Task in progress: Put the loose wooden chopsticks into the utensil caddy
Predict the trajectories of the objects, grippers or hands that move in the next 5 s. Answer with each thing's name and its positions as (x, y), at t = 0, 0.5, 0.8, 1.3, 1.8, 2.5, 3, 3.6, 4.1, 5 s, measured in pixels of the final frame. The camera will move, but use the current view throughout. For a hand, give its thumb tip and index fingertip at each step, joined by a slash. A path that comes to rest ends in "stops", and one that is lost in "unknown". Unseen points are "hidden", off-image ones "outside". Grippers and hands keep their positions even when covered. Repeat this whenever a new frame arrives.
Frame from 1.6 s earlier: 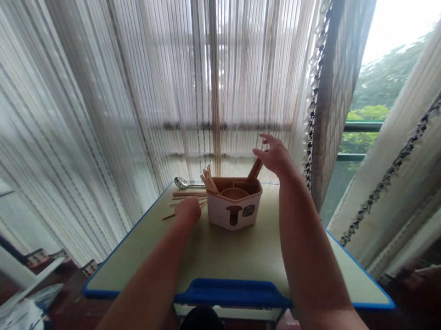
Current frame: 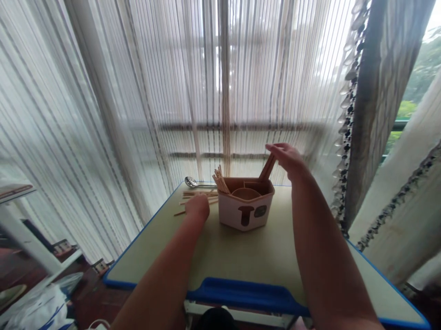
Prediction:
brown wooden chopstick: (192, 211) (193, 189) (200, 188) (233, 162) (245, 159) (294, 147) (284, 152) (264, 173) hidden hidden
brown wooden chopstick: (192, 209) (192, 209) (192, 209) (192, 209) (192, 209) (192, 209) (192, 209) (192, 209) (192, 209) (195, 219)
left hand: (201, 200)/(204, 200) (199, 181)/(200, 175) (207, 188)/(208, 175) (210, 188)/(211, 180) (209, 189)/(207, 180) (210, 189)/(210, 187) (210, 188)/(210, 188) (209, 187)/(209, 188) (202, 191)/(200, 185) (201, 213)/(204, 212)
right hand: (267, 145)/(271, 149) (244, 151)/(244, 148) (222, 171)/(218, 164) (264, 130)/(261, 131) (282, 131)/(277, 132) (309, 124)/(304, 120) (289, 135)/(289, 131) (268, 159)/(264, 147) (268, 157)/(262, 151) (255, 155)/(252, 150)

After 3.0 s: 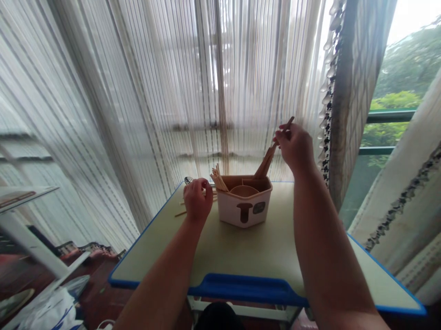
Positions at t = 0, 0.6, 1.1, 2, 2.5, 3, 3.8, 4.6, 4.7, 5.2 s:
brown wooden chopstick: (273, 148) (257, 169) hidden hidden hidden hidden hidden hidden hidden hidden
brown wooden chopstick: (192, 210) (192, 210) (192, 210) (195, 216) (203, 188) (209, 175) (204, 167) (286, 135) (284, 138) (274, 145)
left hand: (207, 184)/(207, 185) (207, 184)/(207, 184) (200, 188)/(199, 183) (201, 210)/(204, 209) (198, 195)/(200, 193) (205, 184)/(206, 179) (199, 182)/(199, 174) (205, 183)/(207, 180) stops
right hand: (276, 132)/(276, 128) (260, 155)/(257, 145) (260, 154)/(255, 148) (247, 152)/(244, 148) (247, 151)/(245, 148) (241, 145)/(241, 141) (216, 154)/(215, 152) (314, 112)/(296, 116) (304, 113)/(294, 123) (281, 127)/(278, 130)

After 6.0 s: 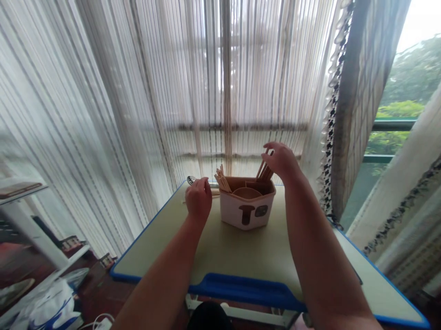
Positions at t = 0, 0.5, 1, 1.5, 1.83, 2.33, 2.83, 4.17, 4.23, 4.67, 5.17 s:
bunch of pale wooden chopsticks: (203, 194) (203, 194) (203, 194) (202, 196) (202, 197) (202, 197) (202, 196) (197, 204) (197, 203) (196, 202) (195, 206)
left hand: (207, 181)/(207, 181) (205, 205)/(206, 196) (213, 201)/(208, 192) (216, 197)/(206, 190) (217, 197)/(207, 189) unknown
right hand: (266, 154)/(263, 147) (264, 154)/(264, 150) (267, 149)/(267, 144) (267, 148)/(268, 143) (268, 145)/(268, 141) (269, 143)/(268, 140) (275, 137)/(275, 132) (268, 137)/(267, 134) (267, 137)/(266, 135) (260, 140)/(259, 137) (257, 141)/(256, 138)

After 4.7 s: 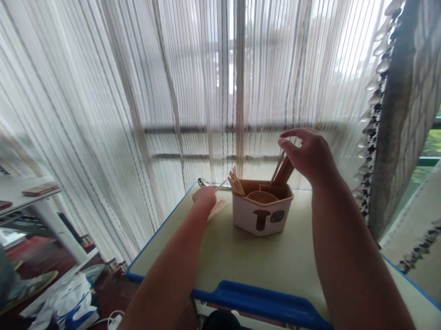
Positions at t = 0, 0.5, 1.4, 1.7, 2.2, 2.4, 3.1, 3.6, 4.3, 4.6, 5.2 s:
bunch of pale wooden chopsticks: (208, 208) (207, 212) (192, 229) (191, 230) (188, 239) stops
pair of pale wooden chopsticks: hidden hidden hidden hidden (203, 213) (205, 212) (218, 216) (243, 223) (259, 214) (260, 215) (264, 213)
left hand: (214, 196)/(211, 195) (219, 213)/(215, 208) (198, 218)/(201, 217) (204, 215)/(201, 213) (208, 210)/(207, 211) (207, 209)/(208, 208) (221, 217)/(225, 216) (234, 230)/(236, 230) (229, 225)/(230, 225) (223, 224)/(226, 221) (225, 224)/(228, 220)
right hand: (282, 140)/(281, 138) (280, 142)/(277, 139) (288, 213)/(299, 201) (260, 225)/(260, 208) (266, 224)/(268, 207) (270, 223)/(272, 206) (252, 234)/(247, 225) (259, 225)/(254, 223) (291, 215)/(284, 218) (294, 216)/(287, 221) (287, 213)/(282, 221)

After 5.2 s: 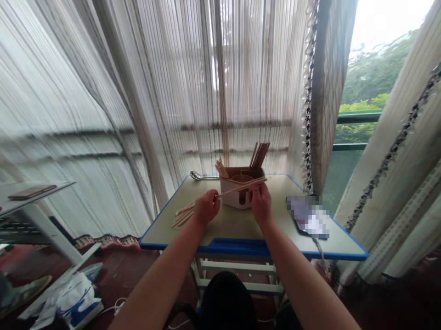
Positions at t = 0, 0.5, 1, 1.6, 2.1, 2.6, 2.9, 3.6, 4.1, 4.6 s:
pair of pale wooden chopsticks: (242, 187) (285, 182) (263, 177) (275, 179) (265, 173) (260, 177) stops
pale wooden chopstick: hidden hidden hidden hidden hidden hidden hidden (203, 190) (232, 192) (236, 192)
left hand: (214, 199)/(217, 197) (213, 199)/(217, 199) (212, 198)/(215, 200) (214, 199)/(216, 200) (215, 199)/(216, 200) (208, 203)/(203, 201) (206, 203)/(205, 201) (204, 192)/(205, 191) (221, 199)/(221, 201) (223, 199)/(223, 199)
right hand: (255, 183)/(253, 190) (298, 185)/(293, 188) (274, 182)/(272, 185) (276, 182)/(278, 176) (268, 181)/(273, 170) (266, 182)/(268, 175) (262, 183)/(263, 178) (261, 184)/(261, 181) (245, 192)/(244, 192) (250, 187)/(247, 193)

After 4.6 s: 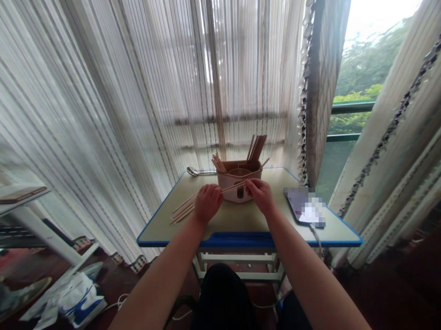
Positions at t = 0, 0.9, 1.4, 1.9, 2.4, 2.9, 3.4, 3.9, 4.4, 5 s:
pale wooden chopstick: (233, 186) (269, 173) (268, 172) (264, 164) (256, 168) stops
pale wooden chopstick: hidden hidden hidden hidden hidden hidden (199, 194) (196, 189) (220, 191) (235, 185)
left hand: (221, 193)/(221, 193) (220, 191)/(218, 181) (219, 193)/(217, 178) (214, 193)/(208, 183) (205, 198)/(205, 198) (204, 194)/(205, 193) (203, 188)/(203, 185) (201, 185)/(202, 181) (222, 194)/(224, 189) (226, 196)/(226, 191)
right hand: (247, 180)/(244, 186) (280, 171)/(274, 175) (270, 175)/(271, 172) (258, 175)/(261, 165) (259, 177)/(259, 172) (257, 178)/(257, 174) (252, 177)/(253, 173) (246, 178)/(248, 173) (241, 183)/(239, 185) (248, 179)/(246, 182)

